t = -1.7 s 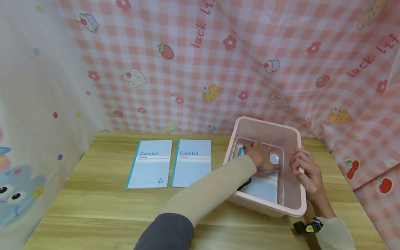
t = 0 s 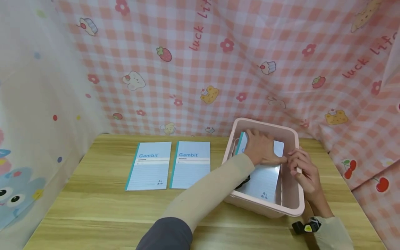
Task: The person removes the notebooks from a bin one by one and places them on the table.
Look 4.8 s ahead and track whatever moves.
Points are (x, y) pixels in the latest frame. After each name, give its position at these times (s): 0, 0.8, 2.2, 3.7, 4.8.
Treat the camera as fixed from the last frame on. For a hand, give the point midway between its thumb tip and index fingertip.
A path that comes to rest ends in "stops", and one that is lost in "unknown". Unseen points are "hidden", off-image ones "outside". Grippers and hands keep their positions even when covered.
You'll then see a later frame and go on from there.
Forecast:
light blue Gambit notebook: (259, 167) (260, 164) (253, 133) (125, 143) (108, 165)
left hand: (273, 149) (277, 139) (273, 102) (142, 117) (129, 142)

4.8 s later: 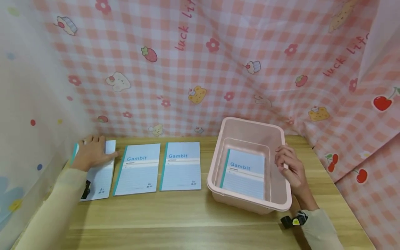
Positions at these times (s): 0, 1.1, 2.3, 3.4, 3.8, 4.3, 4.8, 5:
left hand: (116, 145) (124, 137) (172, 134) (237, 122) (263, 118) (270, 125) (265, 135) (262, 139)

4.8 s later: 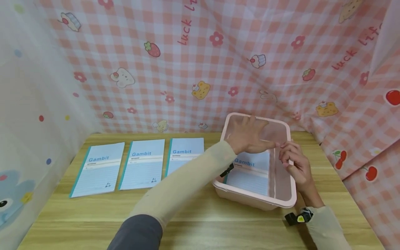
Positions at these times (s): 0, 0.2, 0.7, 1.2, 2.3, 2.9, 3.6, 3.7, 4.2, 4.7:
light blue Gambit notebook: (248, 172) (248, 172) (248, 172) (249, 171) (249, 171) (250, 168) (251, 161) (251, 160) (253, 153) (254, 140)
left hand: (270, 131) (267, 136) (267, 146) (265, 149) (262, 148) (261, 147) (264, 138) (265, 137) (268, 128) (271, 113)

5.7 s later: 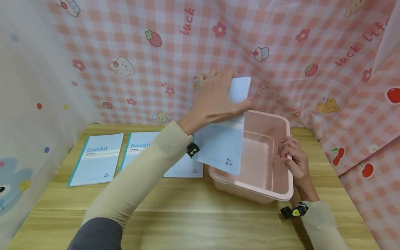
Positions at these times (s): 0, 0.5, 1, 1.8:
light blue Gambit notebook: (222, 124) (177, 145) (160, 176) (154, 212)
left hand: (240, 94) (194, 119) (177, 147) (176, 179)

